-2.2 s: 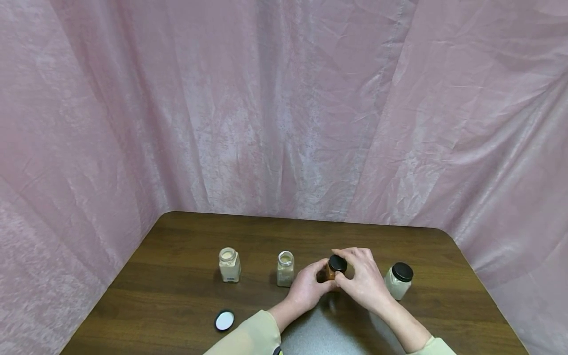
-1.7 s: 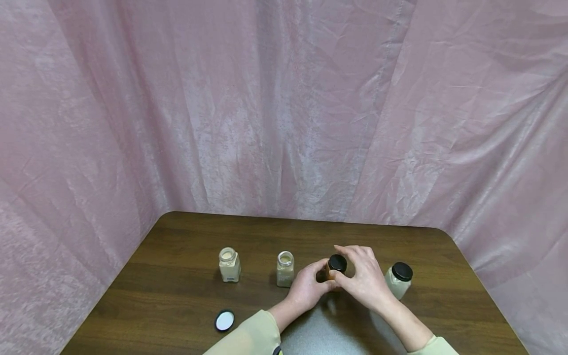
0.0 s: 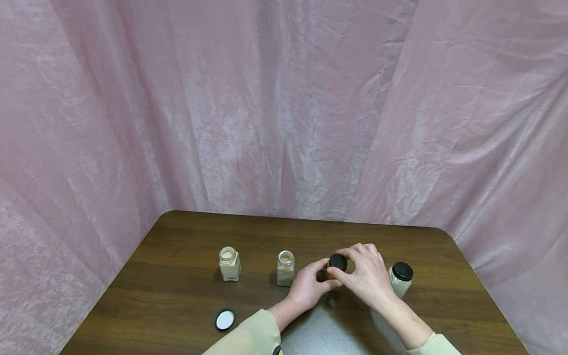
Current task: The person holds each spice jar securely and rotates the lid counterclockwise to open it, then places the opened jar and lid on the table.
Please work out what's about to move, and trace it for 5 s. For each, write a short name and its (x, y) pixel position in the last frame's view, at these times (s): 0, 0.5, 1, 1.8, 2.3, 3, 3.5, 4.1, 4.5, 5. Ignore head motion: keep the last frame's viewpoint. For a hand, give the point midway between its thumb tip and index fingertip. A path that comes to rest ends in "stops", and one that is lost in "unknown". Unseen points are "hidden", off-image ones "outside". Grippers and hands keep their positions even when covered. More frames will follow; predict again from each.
black jar lid with white liner: (338, 262) (338, 262) (338, 263) (337, 263) (337, 262) (337, 263) (341, 259) (356, 258) (360, 271) (361, 294)
right hand: (330, 262) (331, 261) (331, 261) (331, 265) (331, 262) (332, 262) (334, 256) (349, 257) (355, 268) (355, 293)

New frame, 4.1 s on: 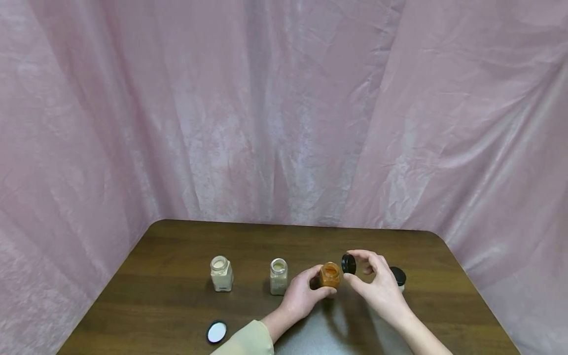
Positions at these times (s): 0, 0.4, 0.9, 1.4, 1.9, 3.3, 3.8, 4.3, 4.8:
black jar lid with white liner: (349, 264) (353, 277) (355, 300) (348, 313) (340, 327) (331, 327) (334, 327) (332, 327) (330, 329)
left hand: (332, 279) (331, 278) (330, 277) (330, 277) (329, 276) (329, 276) (329, 276) (329, 275) (323, 266)
right hand: (343, 263) (348, 274) (349, 299) (342, 311) (335, 325) (326, 324) stops

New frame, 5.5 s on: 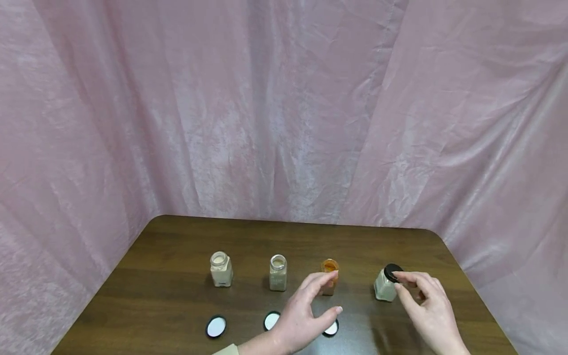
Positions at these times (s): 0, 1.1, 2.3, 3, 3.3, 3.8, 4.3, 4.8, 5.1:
left hand: (336, 288) (376, 294) (387, 279) stops
right hand: (391, 279) (401, 255) (388, 266) (386, 269) stops

